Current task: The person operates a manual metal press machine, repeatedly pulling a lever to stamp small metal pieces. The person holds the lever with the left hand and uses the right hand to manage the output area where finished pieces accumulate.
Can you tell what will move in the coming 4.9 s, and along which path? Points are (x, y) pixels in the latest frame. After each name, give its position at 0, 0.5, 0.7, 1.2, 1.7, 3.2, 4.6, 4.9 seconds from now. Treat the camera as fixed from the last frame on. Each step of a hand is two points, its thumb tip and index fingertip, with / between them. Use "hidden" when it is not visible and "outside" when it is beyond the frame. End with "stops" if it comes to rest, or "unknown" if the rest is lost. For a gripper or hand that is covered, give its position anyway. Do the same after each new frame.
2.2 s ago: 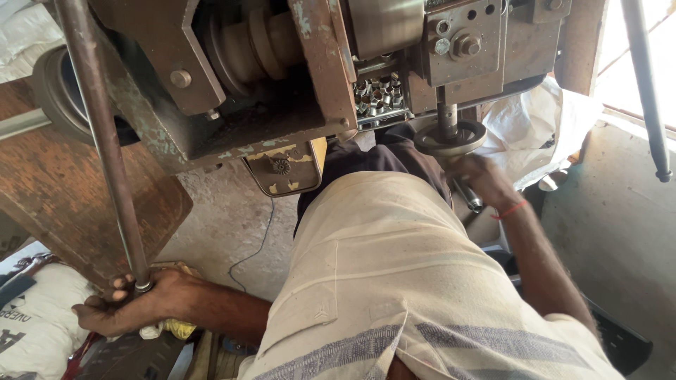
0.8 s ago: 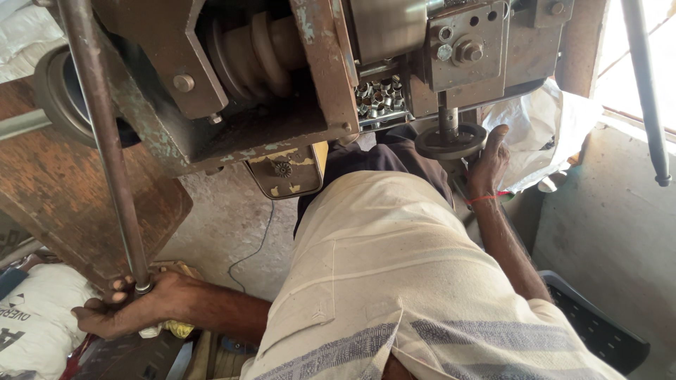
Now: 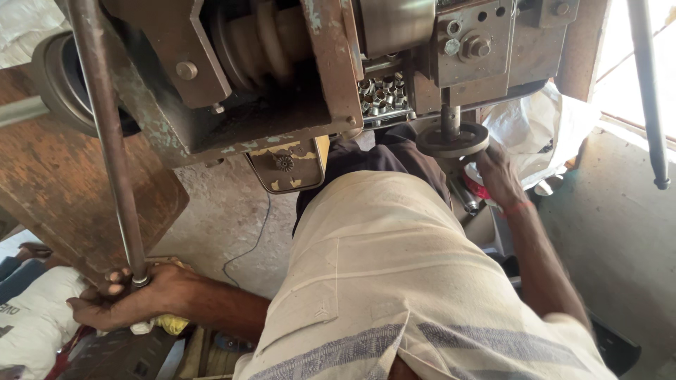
long steel lever: (109, 137) (111, 139) (112, 137) (109, 135) (109, 135) (89, 129) (114, 136) (115, 133)
left hand: (74, 307)/(93, 291) (55, 315)/(89, 297) (61, 313)/(77, 292) (71, 313)/(101, 298) (78, 311)/(82, 291) (64, 321)/(88, 304) (75, 315)/(99, 298) (79, 314)/(94, 293)
right hand: (463, 154)/(451, 149) (436, 148)/(433, 139) (450, 156)/(440, 153) (496, 142)/(469, 142) (508, 131)/(474, 140) (510, 122)/(470, 142) (437, 152)/(429, 164) (452, 139)/(452, 138)

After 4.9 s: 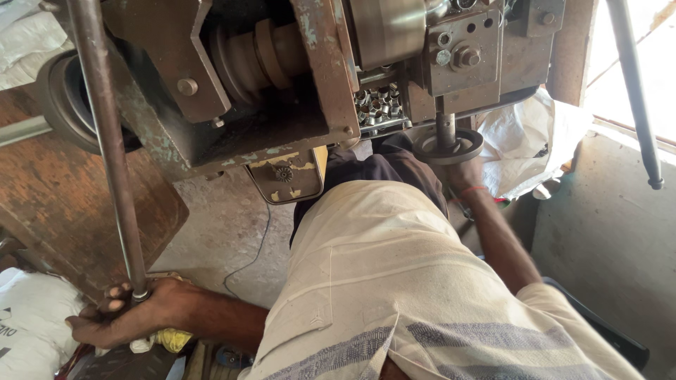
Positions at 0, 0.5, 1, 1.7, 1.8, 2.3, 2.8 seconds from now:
long steel lever: (111, 148) (105, 147) (98, 142) (108, 140) (110, 142) (126, 145) (158, 172)
round metal handwheel: (448, 146) (446, 145) (437, 147) (425, 165) (423, 166) (419, 149) (415, 166)
left hand: (74, 328)/(90, 307) (69, 326)/(87, 309) (88, 316)/(92, 297) (95, 305)/(111, 286) (104, 303)/(117, 285) (143, 269)/(161, 259) (186, 230)/(189, 213)
right hand: (443, 145)/(443, 145) (437, 153)/(437, 144) (449, 149)/(450, 138) (417, 167)/(418, 167) (414, 167)/(415, 167) (402, 143)/(398, 130) (432, 151)/(432, 148)

